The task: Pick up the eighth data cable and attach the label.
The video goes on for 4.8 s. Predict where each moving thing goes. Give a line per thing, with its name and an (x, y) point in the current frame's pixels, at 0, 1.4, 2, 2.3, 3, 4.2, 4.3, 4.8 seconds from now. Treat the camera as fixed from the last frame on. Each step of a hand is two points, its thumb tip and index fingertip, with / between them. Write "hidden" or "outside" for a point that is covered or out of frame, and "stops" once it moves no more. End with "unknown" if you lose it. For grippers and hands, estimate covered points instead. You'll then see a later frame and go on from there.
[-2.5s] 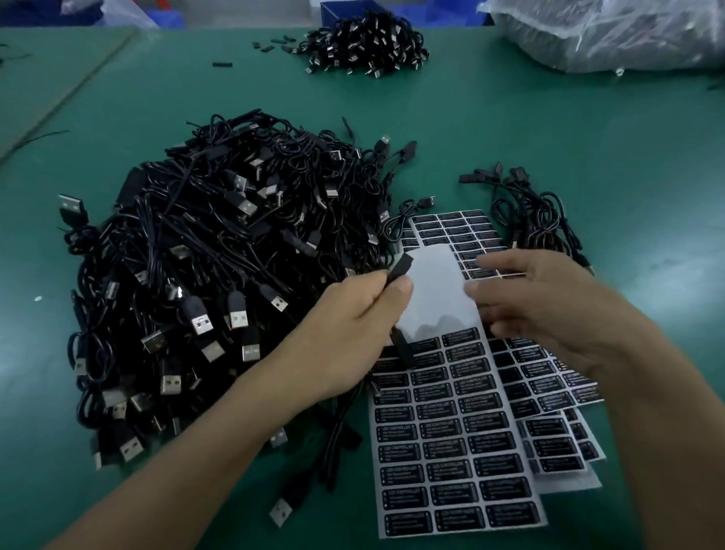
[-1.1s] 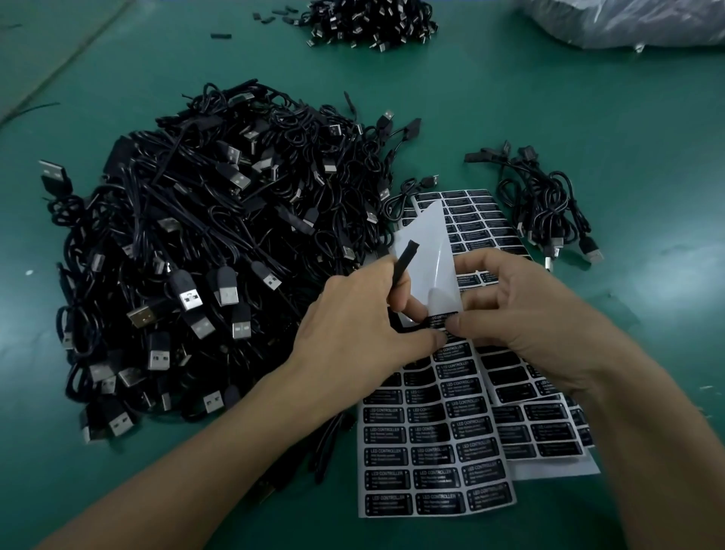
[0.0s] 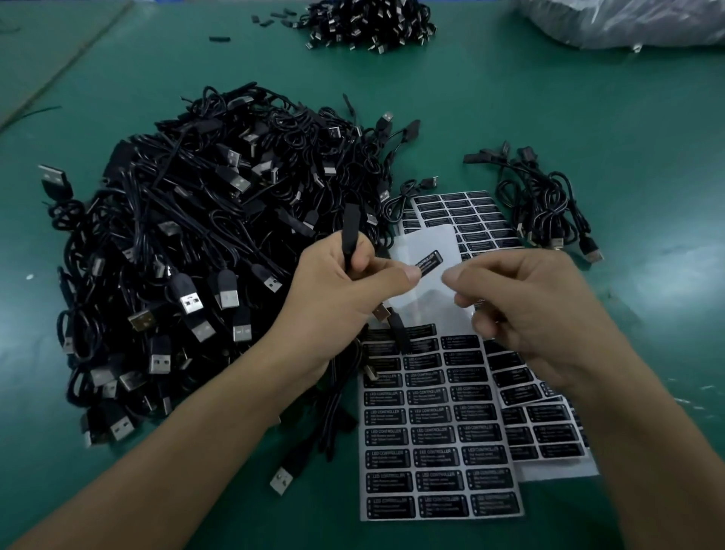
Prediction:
black USB data cable: (333, 397) (351, 407) (355, 400) stops
small black label sticker: (427, 263) (436, 251) (422, 263) (421, 267) stops
left hand: (414, 275)/(360, 269) (418, 285)/(433, 278) (424, 300)/(430, 278) (422, 304)/(428, 283) stops
right hand: (441, 276)/(442, 283) (431, 259)/(431, 274) (421, 268)/(420, 282) (419, 270)/(423, 286) (421, 270)/(421, 284) (425, 270)/(419, 274) (424, 269)/(420, 275) (424, 269)/(423, 279)

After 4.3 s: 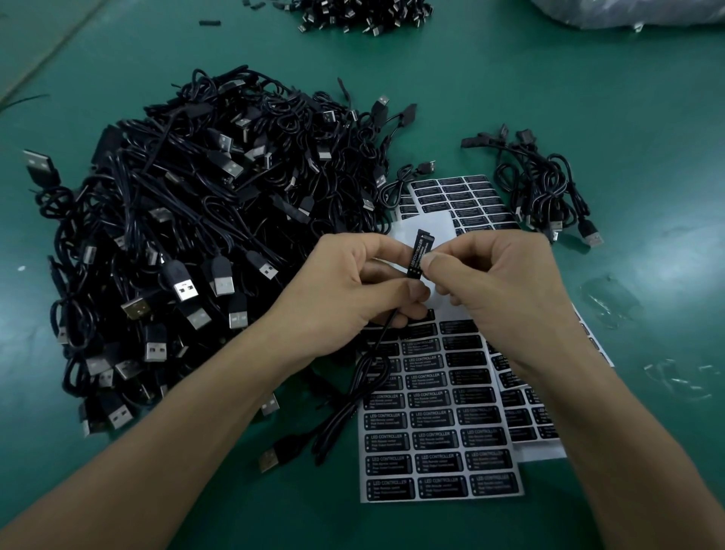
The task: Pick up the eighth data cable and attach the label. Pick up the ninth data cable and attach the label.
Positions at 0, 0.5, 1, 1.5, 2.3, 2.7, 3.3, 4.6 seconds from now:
black USB data cable: (356, 386) (356, 385) (355, 386) (352, 392) (352, 378) (388, 343) (545, 178) hidden
small black label sticker: (420, 253) (422, 253) (422, 255) (425, 254) (407, 229) (322, 192) hidden hidden
left hand: (423, 290)/(425, 272) (424, 289)/(425, 272) (421, 291)/(426, 273) (409, 286)/(422, 286) (421, 241)/(408, 260) (310, 149)/(319, 185) (285, 151)/(304, 168) (289, 163)/(306, 175)
right hand: (422, 253)/(418, 259) (422, 253)/(421, 263) (419, 255)/(420, 266) (409, 261)/(432, 284) (428, 218)/(406, 264) (355, 289)/(359, 283) (551, 124)/(556, 155) (377, 164)/(382, 191)

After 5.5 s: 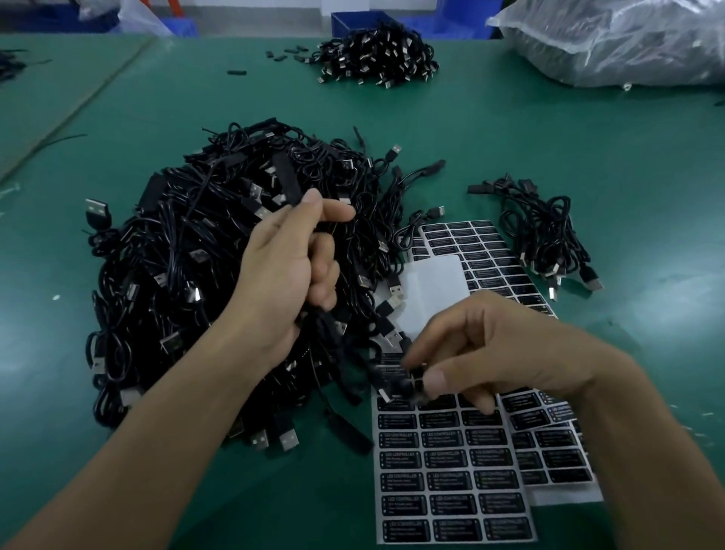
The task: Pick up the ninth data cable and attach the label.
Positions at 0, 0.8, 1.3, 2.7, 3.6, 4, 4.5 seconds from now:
black USB data cable: (340, 346) (306, 429) (304, 440) (312, 431) stops
small black label sticker: (432, 354) (432, 354) (425, 352) (426, 324) (427, 321) (435, 291) (440, 282)
left hand: (312, 190)/(353, 215) (399, 304)/(418, 311) (437, 330)/(409, 331) (405, 314)/(370, 296) (420, 323)/(376, 306) (383, 271)/(396, 314) (397, 267)/(421, 289)
right hand: (427, 387)/(409, 371) (470, 270)/(482, 257) (435, 339)/(445, 351) (453, 289)/(461, 294) (423, 313)/(432, 335) (435, 302)/(436, 306) (440, 294)/(442, 296)

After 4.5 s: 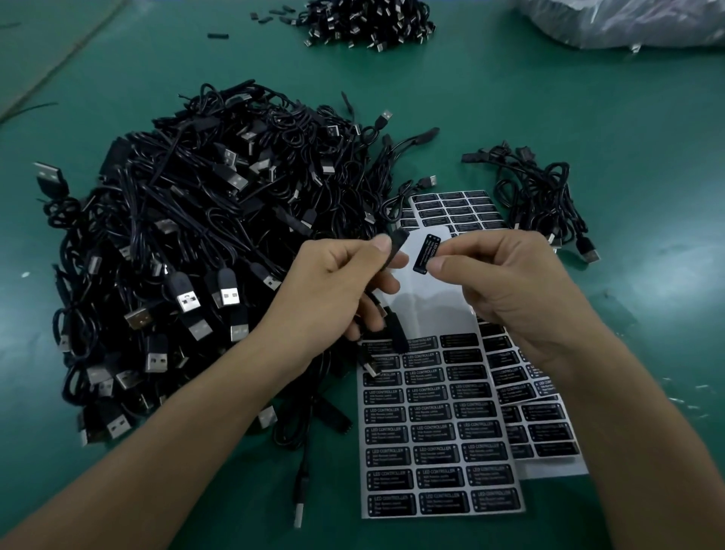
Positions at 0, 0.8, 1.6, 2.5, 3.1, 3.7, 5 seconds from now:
black USB data cable: (297, 406) (298, 407) (298, 414) (305, 403) (308, 398) (318, 403) (317, 403)
small black label sticker: (427, 254) (443, 239) (411, 283) (410, 247) (408, 237) (430, 230) (409, 265)
left hand: (381, 238)/(406, 261) (403, 290)/(405, 253) (412, 279)/(410, 291) (398, 240)/(405, 242) (394, 238)/(401, 240) (397, 280)/(386, 233) (403, 296)/(394, 251)
right hand: (426, 266)/(428, 268) (430, 262)/(446, 257) (415, 307)/(409, 305) (399, 263)/(411, 275) (397, 249)/(402, 254) (430, 237)/(425, 251) (413, 267)/(411, 278)

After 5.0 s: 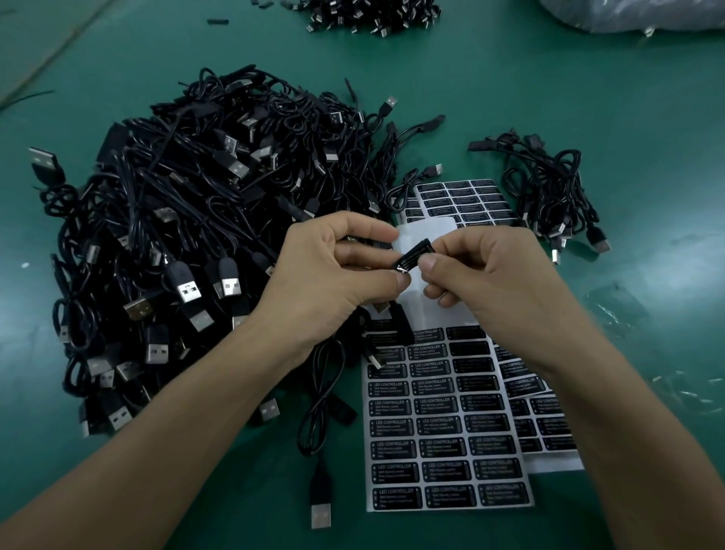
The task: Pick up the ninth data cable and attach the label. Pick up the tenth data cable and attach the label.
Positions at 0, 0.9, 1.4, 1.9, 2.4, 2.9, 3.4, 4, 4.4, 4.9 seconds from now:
black USB data cable: (321, 395) (320, 398) (318, 398) (318, 398) (318, 396) (313, 417) (350, 358) (554, 196) hidden hidden
small black label sticker: (415, 255) (412, 256) (410, 260) (411, 260) (413, 259) (421, 267) (326, 174) hidden hidden hidden
left hand: (409, 286)/(399, 241) (406, 284)/(392, 251) (400, 285)/(388, 258) (394, 281)/(383, 260) (396, 281)/(381, 254) (425, 279)/(420, 289) (343, 182)/(341, 200) (287, 152)/(303, 165) (276, 158)/(294, 166) (277, 161)/(294, 168)
right hand: (419, 257)/(417, 268) (414, 253)/(418, 271) (413, 258)/(420, 274) (399, 260)/(421, 274) (400, 262)/(415, 249) (419, 236)/(414, 271) (310, 377)/(327, 378) (544, 167)/(547, 188) (535, 157)/(565, 149) (357, 189)/(378, 179)

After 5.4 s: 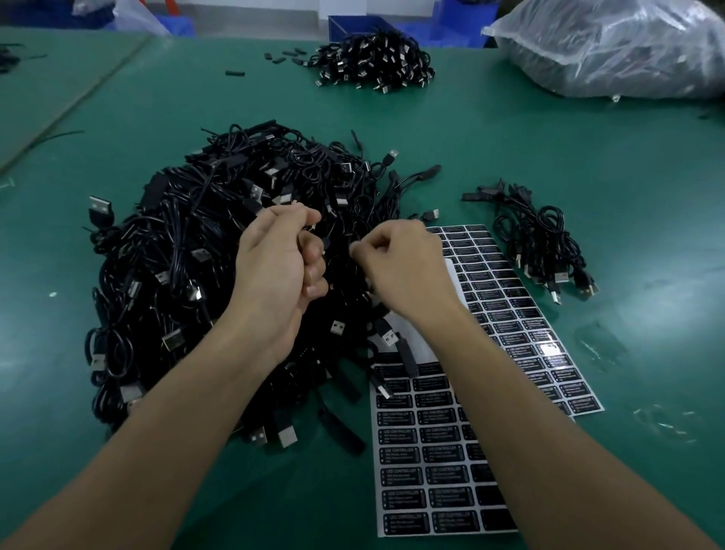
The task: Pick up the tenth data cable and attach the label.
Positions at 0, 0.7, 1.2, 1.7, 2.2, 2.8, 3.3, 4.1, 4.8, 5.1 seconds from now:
black USB data cable: (360, 255) (379, 249) (296, 346) (283, 377) (322, 361) (388, 342) (387, 325) (379, 306) (268, 434) (290, 412)
white sheet of black labels: (437, 399) (437, 399) (437, 399) (437, 399) (437, 399) (443, 394) (458, 381) (446, 377) (444, 380) (448, 386)
small black label sticker: (391, 371) (391, 371) (391, 371) (391, 371) (391, 371) hidden hidden (395, 359) (395, 348) (405, 324)
left hand: (304, 213)/(317, 219) (315, 194)/(342, 221) (361, 214)/(398, 268) (399, 263)/(417, 291) (406, 291)/(400, 333) (415, 343)/(398, 333) (401, 349)/(403, 337) (414, 342)/(379, 328) (392, 331)/(364, 317) (389, 311)/(353, 291)
right hand: (356, 242)/(362, 267) (388, 261)/(395, 268) (403, 258)/(388, 280) (416, 264)/(421, 277) (475, 253)/(476, 257) (420, 335)/(424, 322) (437, 315)/(429, 305) (421, 338)/(413, 307) (422, 325)/(424, 294) (422, 331)/(439, 308)

